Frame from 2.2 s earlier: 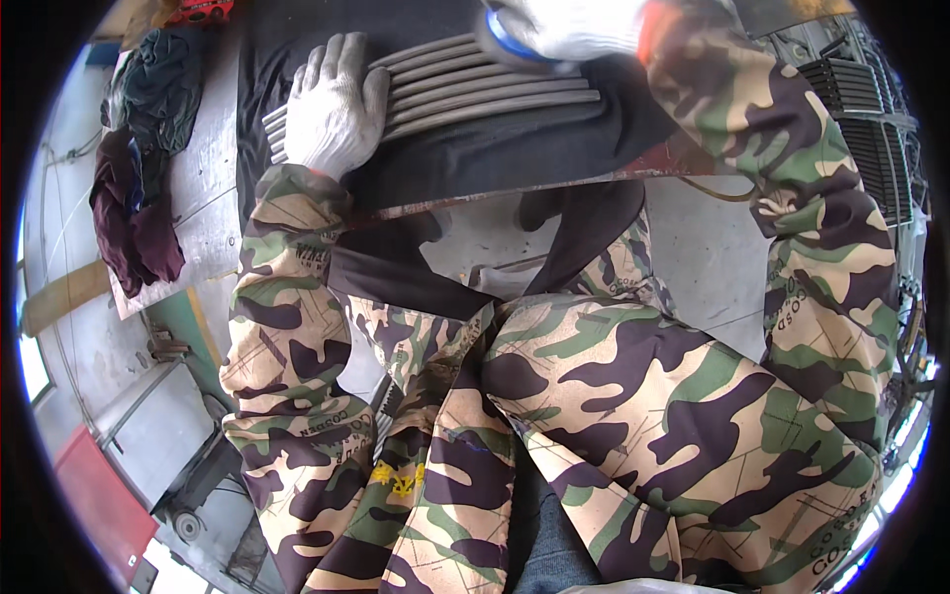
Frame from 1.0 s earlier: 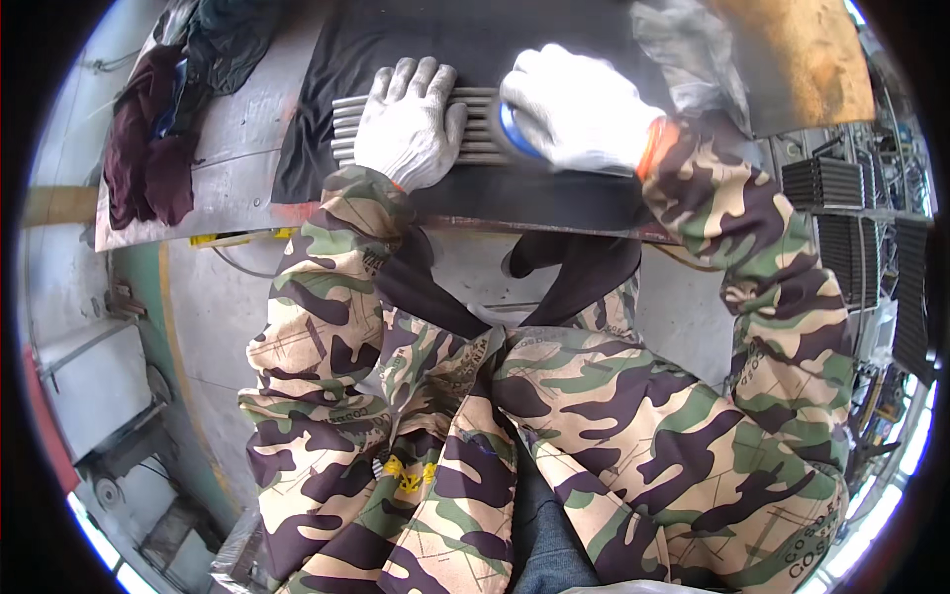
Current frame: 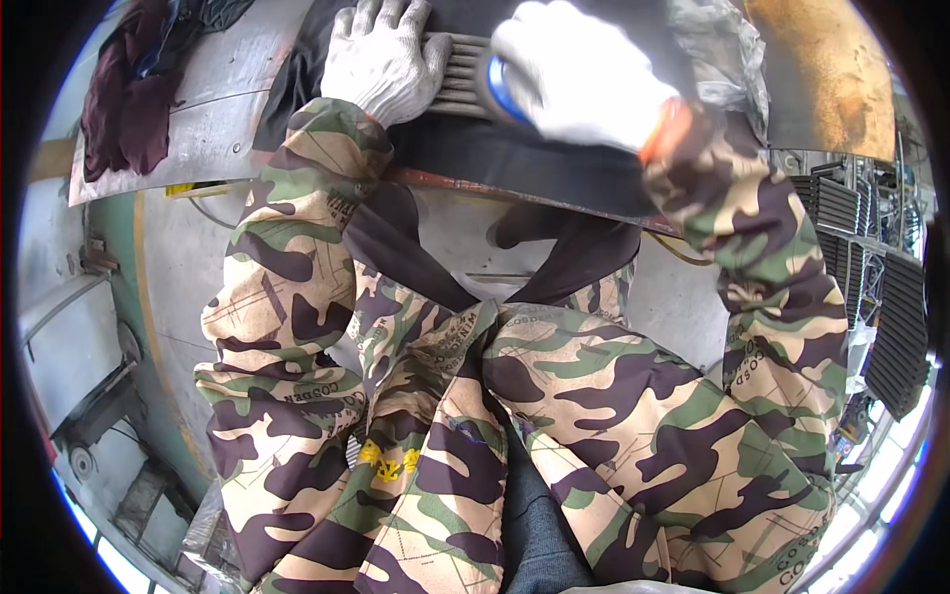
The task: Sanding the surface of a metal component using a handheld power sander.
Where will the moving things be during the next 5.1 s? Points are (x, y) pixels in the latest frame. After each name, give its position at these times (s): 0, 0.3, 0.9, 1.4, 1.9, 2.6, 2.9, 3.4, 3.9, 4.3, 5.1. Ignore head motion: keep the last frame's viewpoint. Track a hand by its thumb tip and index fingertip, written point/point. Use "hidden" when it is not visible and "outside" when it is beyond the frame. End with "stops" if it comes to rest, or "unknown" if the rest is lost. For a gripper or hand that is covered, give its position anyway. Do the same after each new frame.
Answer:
blue handheld power sander: (514, 89) (522, 73) (541, 50) (557, 85) (596, 78) (610, 86) (617, 89) (566, 124) (566, 76) (557, 69) (549, 88)
bunch of gray metal rods: (472, 77) (477, 73) (496, 78) (498, 93) (498, 90) (497, 98) (499, 97) (500, 101) (505, 93) (495, 90) (498, 77)
left hand: (438, 35)/(428, 2) (450, 25)/outside (435, 37)/(433, 2) (432, 54)/(425, 14) (416, 50)/(409, 11) (407, 70)/(402, 27) (408, 70)/(403, 25) (420, 64)/(414, 23) (429, 56)/(420, 19) (425, 48)/(417, 9) (451, 34)/(453, 2)
right hand: (514, 58)/(526, 41) (531, 44)/(547, 32) (540, 29)/(551, 17) (555, 56)/(563, 42) (597, 61)/(607, 47) (615, 71)/(625, 59) (619, 75)/(630, 61) (570, 98)/(585, 85) (565, 60)/(578, 45) (555, 48)/(567, 33) (557, 60)/(568, 44)

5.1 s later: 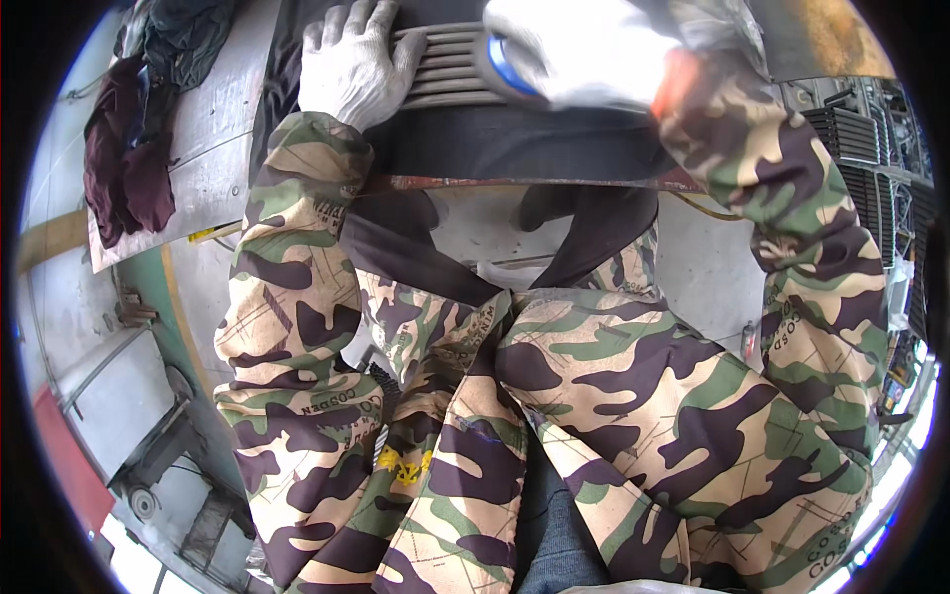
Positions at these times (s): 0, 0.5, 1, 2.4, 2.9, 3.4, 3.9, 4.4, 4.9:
blue handheld power sander: (515, 65) (565, 27) (584, 60) (492, 34) (543, 53) (509, 38) (560, 46) (582, 17) (572, 27)
bunch of gray metal rods: (469, 65) (482, 58) (486, 62) (456, 63) (476, 52) (458, 51) (480, 54) (475, 47) (477, 46)
left hand: (410, 36)/(403, 5) (401, 19)/outside (394, 25)/outside (407, 20)/outside (421, 2)/outside (399, 7)/outside (407, 13)/outside (385, 14)/outside (391, 13)/outside
right hand: (514, 34)/(522, 15) (564, 9)/outside (587, 32)/(593, 17) (497, 9)/outside (539, 22)/(526, 5) (510, 22)/(500, 3) (565, 18)/outside (585, 2)/outside (573, 3)/outside

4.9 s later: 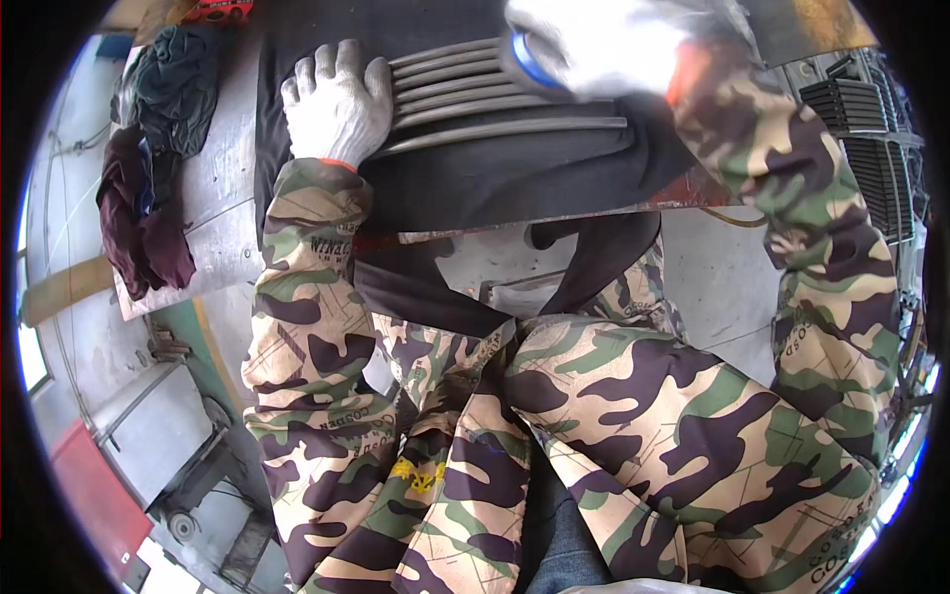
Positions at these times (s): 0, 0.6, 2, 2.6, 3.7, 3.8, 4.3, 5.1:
blue handheld power sander: (537, 59) (502, 83) (444, 57) (445, 76) (516, 53) (528, 82) (492, 64) (484, 87)
bunch of gray metal rods: (457, 86) (450, 91) (452, 92) (454, 107) (455, 98) (457, 98) (445, 94) (455, 97)
left hand: (371, 67)/(349, 49) (367, 68)/(352, 54) (369, 57)/(361, 40) (377, 74)/(357, 57) (365, 86)/(344, 67) (363, 82)/(342, 64) (357, 76)/(335, 55) (378, 74)/(350, 50)
right hand: (533, 35)/(537, 19) (501, 51)/(489, 31) (430, 34)/(438, 16) (439, 48)/(440, 29) (516, 35)/(519, 16) (522, 50)/(526, 32) (488, 44)/(497, 29) (481, 63)/(486, 43)

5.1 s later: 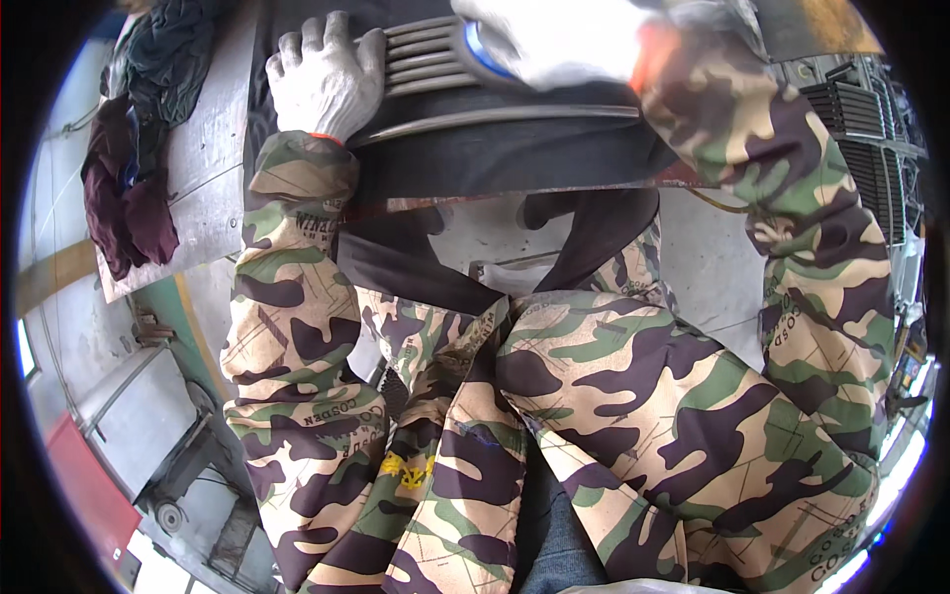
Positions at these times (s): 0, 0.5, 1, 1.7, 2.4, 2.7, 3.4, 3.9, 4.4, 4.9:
blue handheld power sander: (490, 50) (539, 37) (550, 27) (510, 21) (477, 42) (483, 42) (535, 44) (497, 20) (565, 42) (567, 19)
left hand: (373, 39)/(345, 15) (360, 50)/(329, 25) (361, 56)/(338, 30) (361, 46)/(333, 22) (384, 42)/(355, 33) (372, 39)/(329, 17) (363, 36)/(322, 17) (362, 37)/(323, 21) (356, 27)/(318, 14) (353, 16)/(315, 6)
right hand: (489, 25)/(494, 6) (538, 11)/outside (545, 12)/outside (510, 7)/outside (464, 15)/outside (471, 16)/(455, 0) (526, 18)/outside outside (565, 19)/outside (564, 1)/outside

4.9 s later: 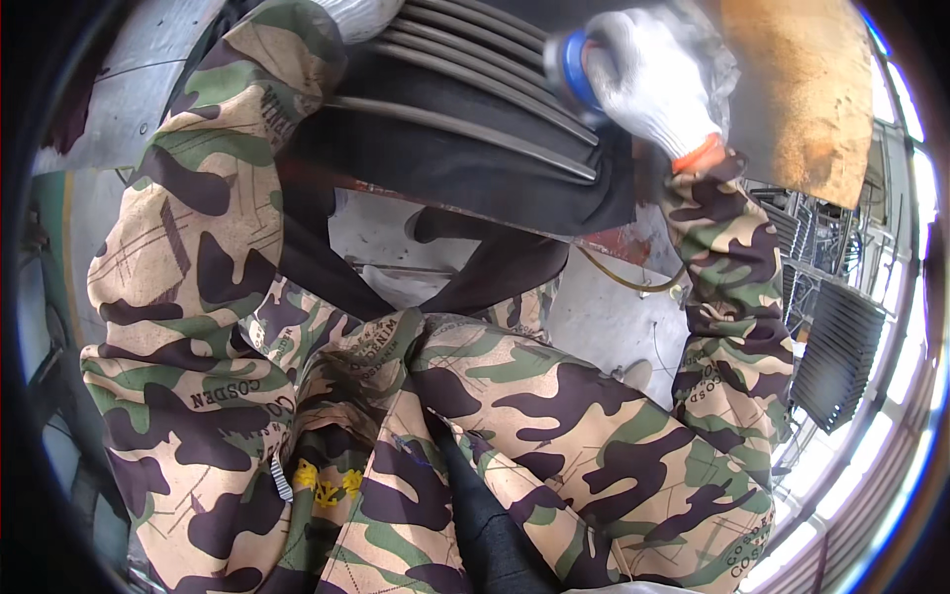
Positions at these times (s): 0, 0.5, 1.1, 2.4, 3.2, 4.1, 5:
blue handheld power sander: (588, 71) (531, 46) (508, 43) (538, 42) (510, 8) (536, 31) (553, 38)
right hand: (596, 55)/(595, 37) (547, 14)/outside (529, 4)/outside (561, 16)/(574, 7) outside (556, 7)/outside (568, 12)/(578, 1)

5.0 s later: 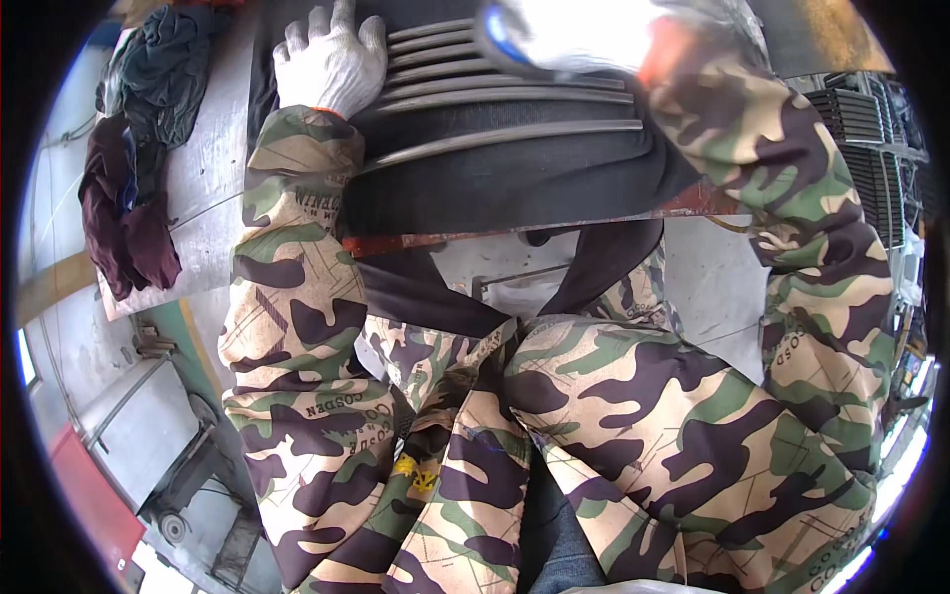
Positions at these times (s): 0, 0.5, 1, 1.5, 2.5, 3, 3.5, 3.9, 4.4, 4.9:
blue handheld power sander: (514, 36) (514, 34) (497, 31) (437, 46) (455, 20) (559, 10) (641, 79) (659, 78) (659, 42) (658, 4)
bunch of gray metal rods: (457, 71) (459, 71) (459, 73) (437, 87) (444, 94) (451, 102) (411, 108) (442, 109) (425, 107) (444, 97)
left hand: (364, 35)/(362, 18) (358, 36)/(355, 19) (358, 31)/(353, 15) (358, 46)/(355, 32) (366, 61)/(340, 37) (454, 145)/(410, 57) (483, 121)/(464, 38) (455, 145)/(425, 50) (476, 128)/(459, 43) (342, 172)/(303, 94)
right hand: (507, 7)/outside (504, 3)/outside (499, 2)/outside (445, 13)/outside outside outside (650, 57)/(651, 31) (607, 30)/(611, 14) outside (552, 74)/(550, 23)

